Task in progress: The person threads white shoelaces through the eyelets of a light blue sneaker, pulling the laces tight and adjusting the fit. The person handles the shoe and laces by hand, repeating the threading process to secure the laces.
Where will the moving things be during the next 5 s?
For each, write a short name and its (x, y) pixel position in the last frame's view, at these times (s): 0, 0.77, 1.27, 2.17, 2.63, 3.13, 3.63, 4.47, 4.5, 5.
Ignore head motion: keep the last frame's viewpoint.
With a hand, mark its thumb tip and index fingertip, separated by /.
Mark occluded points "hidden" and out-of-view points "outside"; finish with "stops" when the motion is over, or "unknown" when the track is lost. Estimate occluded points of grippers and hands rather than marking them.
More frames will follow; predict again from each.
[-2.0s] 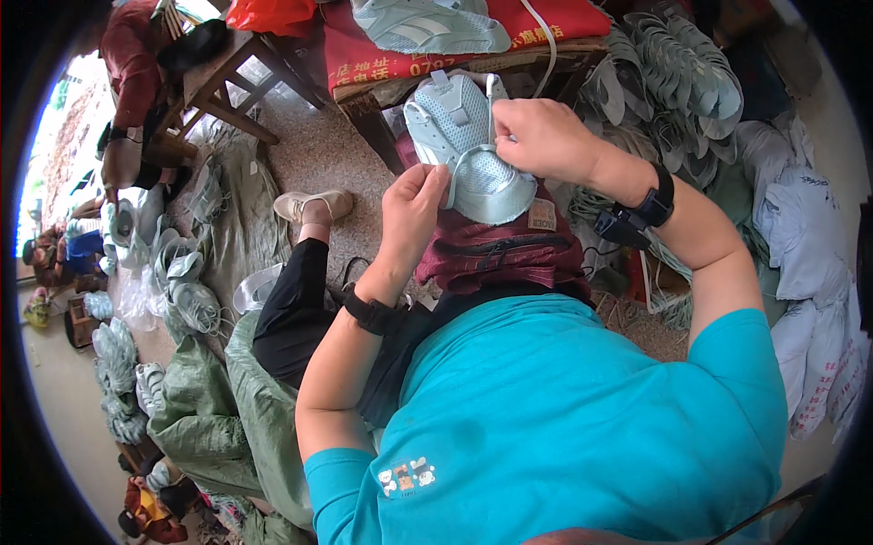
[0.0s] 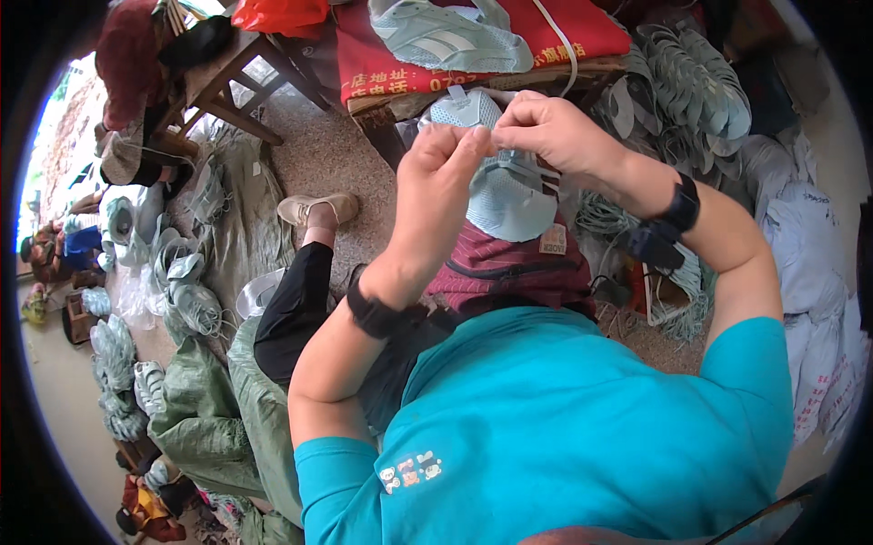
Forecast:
light blue sneaker upper: (496, 174) (492, 170) (497, 163) (486, 169) stops
pale shoelace: (507, 158) (477, 164) (548, 142) (478, 171) (481, 170) (473, 124) (488, 155) (480, 163) stops
left hand: (476, 136)/(483, 151) (458, 91)/(441, 70) (545, 267)/(546, 299) (449, 199)/(451, 209) (395, 158)/(408, 187) outside/(294, 89) (233, 127)/(242, 129) (251, 217)/(258, 213) (267, 205)/(277, 200) (447, 171)/(458, 181)
right hand: (496, 135)/(500, 144) (465, 86)/(453, 84) unknown

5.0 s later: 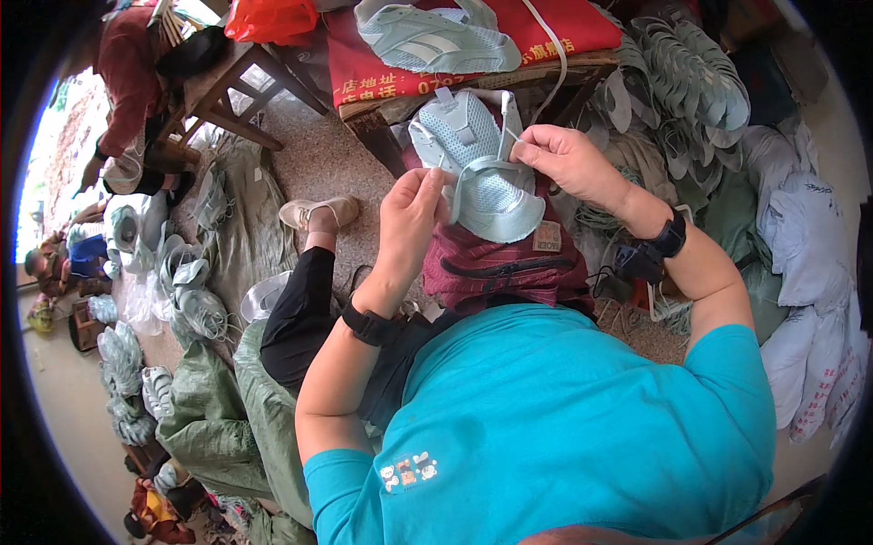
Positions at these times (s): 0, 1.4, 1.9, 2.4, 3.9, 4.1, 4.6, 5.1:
pale shoelace: (477, 166) (478, 163) (489, 162) (464, 183) (470, 143) (462, 149) (461, 153) (461, 156)
left hand: (439, 173)/(452, 182) (442, 172)/(439, 151) (462, 148)/(453, 155) (406, 42)/(421, 53) (288, 109)/(319, 123) (283, 146)/(307, 154) (267, 162)/(294, 152) (174, 199)/(190, 194)
right hand: (518, 151)/(514, 162) (520, 146)/(511, 130) (484, 130)/(495, 134) (448, 132)/(456, 140) (511, 159)/(504, 146) (498, 140)/(495, 132) (512, 159)/(507, 149) (668, 19)/(661, 8)

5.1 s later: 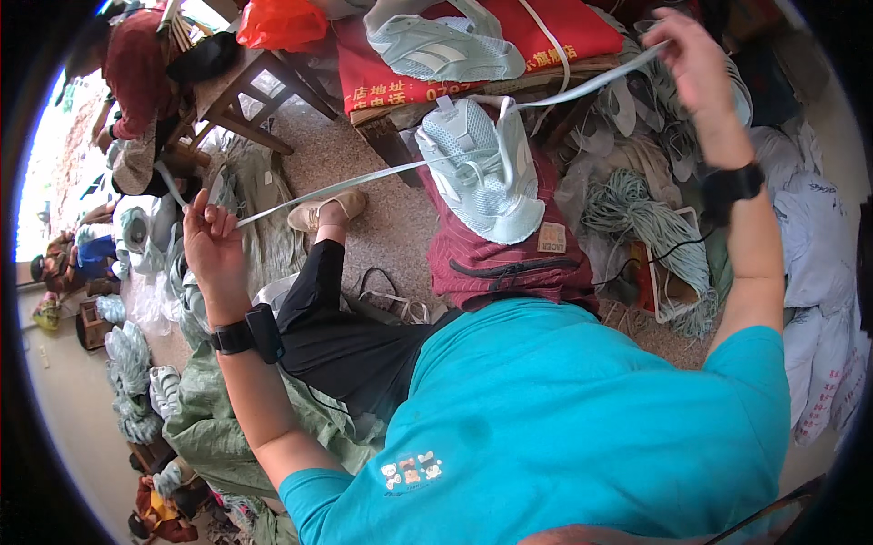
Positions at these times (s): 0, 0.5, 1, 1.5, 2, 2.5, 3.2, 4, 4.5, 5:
light blue sneaker upper: (482, 170) (482, 170) (482, 171) (481, 173) (483, 172) (483, 170) (480, 169) (497, 183) (489, 182) (487, 169)
pale shoelace: (467, 161) (477, 155) (485, 154) (479, 159) (483, 159) (482, 157) (464, 160) (478, 162) (450, 176) (373, 138)
left hand: (188, 202)/(204, 198) (275, 210)/(279, 193) (430, 163)/(453, 179) (443, 170)/(449, 196) (438, 165)/(437, 136) (449, 154)/(441, 158) (409, 129)/(415, 134) (459, 155)/(453, 146) (398, 147)/(411, 145) (451, 161)/(447, 155)
right hand: (666, 21)/(659, 10) (634, 72)/(629, 55) (522, 138)/(525, 141) (516, 147)/(519, 136) (532, 140)/(518, 123) (504, 140)/(510, 137) (497, 127)/(494, 122) (477, 132)/(466, 117) (451, 146)/(450, 139) unknown

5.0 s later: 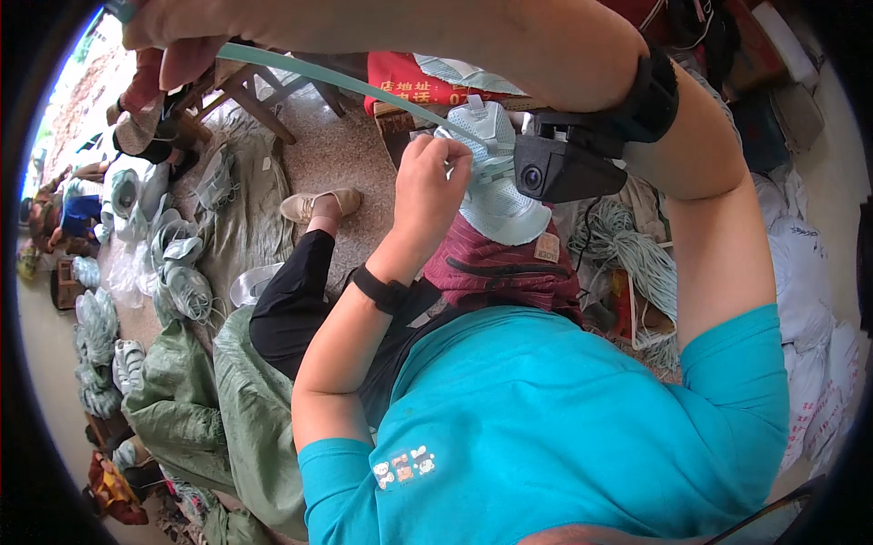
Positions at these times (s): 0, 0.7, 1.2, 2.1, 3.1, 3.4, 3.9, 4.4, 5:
pale shoelace: (423, 113) (463, 131) (498, 144) (490, 160) (483, 156) (489, 147) (487, 149) (483, 157) (489, 156)
left hand: (464, 163)/(462, 157) (477, 159)/(468, 152) (467, 199)/(456, 188) (451, 160)/(441, 156) (425, 158)/(418, 148) (399, 153)/(402, 143) (403, 111)/(419, 106) (300, 189)/(298, 178) (355, 165)/(350, 157)

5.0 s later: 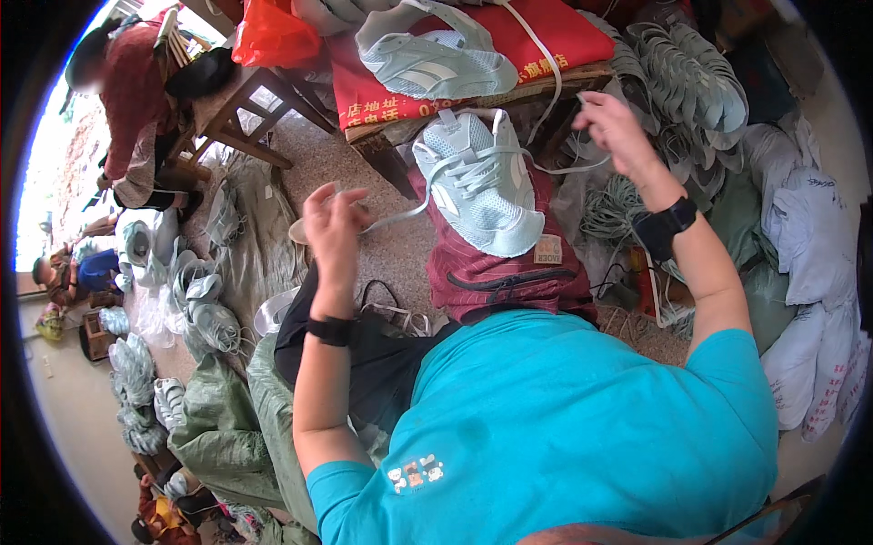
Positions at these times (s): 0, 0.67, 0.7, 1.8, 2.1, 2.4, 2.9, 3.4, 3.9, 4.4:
light blue sneaker upper: (480, 183) (479, 183) (480, 182) (481, 183) (485, 185) (482, 197) (491, 195) (493, 219) (479, 183) (479, 183)
pale shoelace: (475, 158) (471, 166) (471, 166) (470, 163) (469, 164) (449, 182) (467, 171) (410, 132) (472, 154) (471, 158)
left hand: (342, 193)/(337, 184) (430, 173)/(427, 177) (429, 173)/(426, 176) (430, 167)/(425, 163) (444, 140)/(440, 153) (426, 82)/(425, 89) (439, 130)/(462, 138) (454, 149)/(464, 138) (322, 159)/(337, 170) (396, 157)/(410, 155)
right hand: (585, 105)/(579, 97) (513, 140)/(513, 133) (512, 139)/(510, 132) (494, 141)/(504, 136) (477, 125)/(483, 135) (446, 137)/(434, 148) (423, 106)/(415, 116) (425, 163)/(424, 183) (528, 93)/(518, 90) (519, 126)/(523, 123)

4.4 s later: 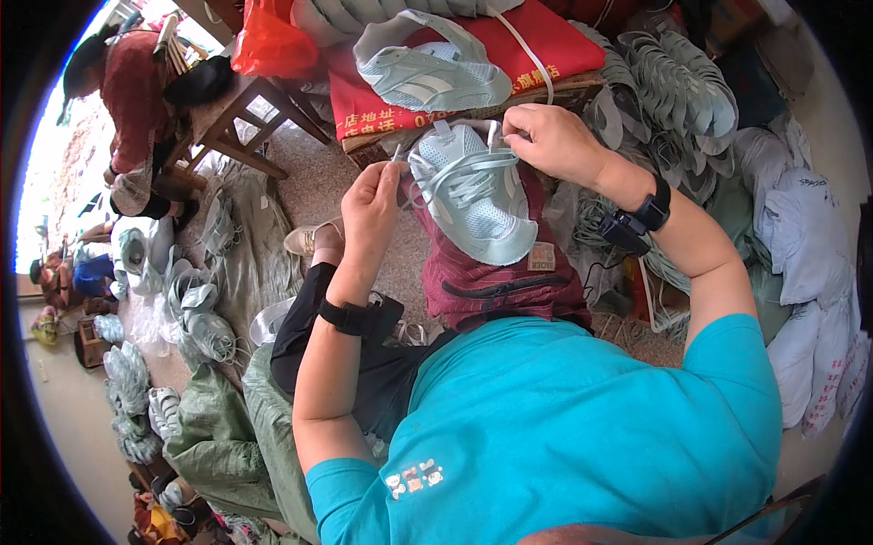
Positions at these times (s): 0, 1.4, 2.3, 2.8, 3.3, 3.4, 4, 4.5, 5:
light blue sneaker upper: (473, 192) (473, 191) (475, 189) (472, 189) (480, 194) (488, 194) (505, 272) (509, 256) (474, 254)
light blue sneaker upper: (431, 74) (431, 74) (431, 74) (411, 75) (452, 47) (463, 73) (517, 221) (501, 203) (505, 184)
left hand: (393, 166)/(406, 165) (425, 162)/(421, 165) (409, 173)/(412, 169) (408, 186)/(411, 174) (417, 170)/(416, 153) (425, 167)/(421, 148) (449, 144)/(426, 118) (454, 153)/(425, 133) (432, 150)/(417, 136)
right hand: (513, 136)/(517, 133) (506, 140)/(499, 134) (486, 134)/(494, 138) (467, 91)/(447, 51) (517, 57)/(506, 26) (521, 80)/(508, 44) (528, 294)/(514, 249) (483, 140)/(487, 105) (549, 210)/(548, 201)

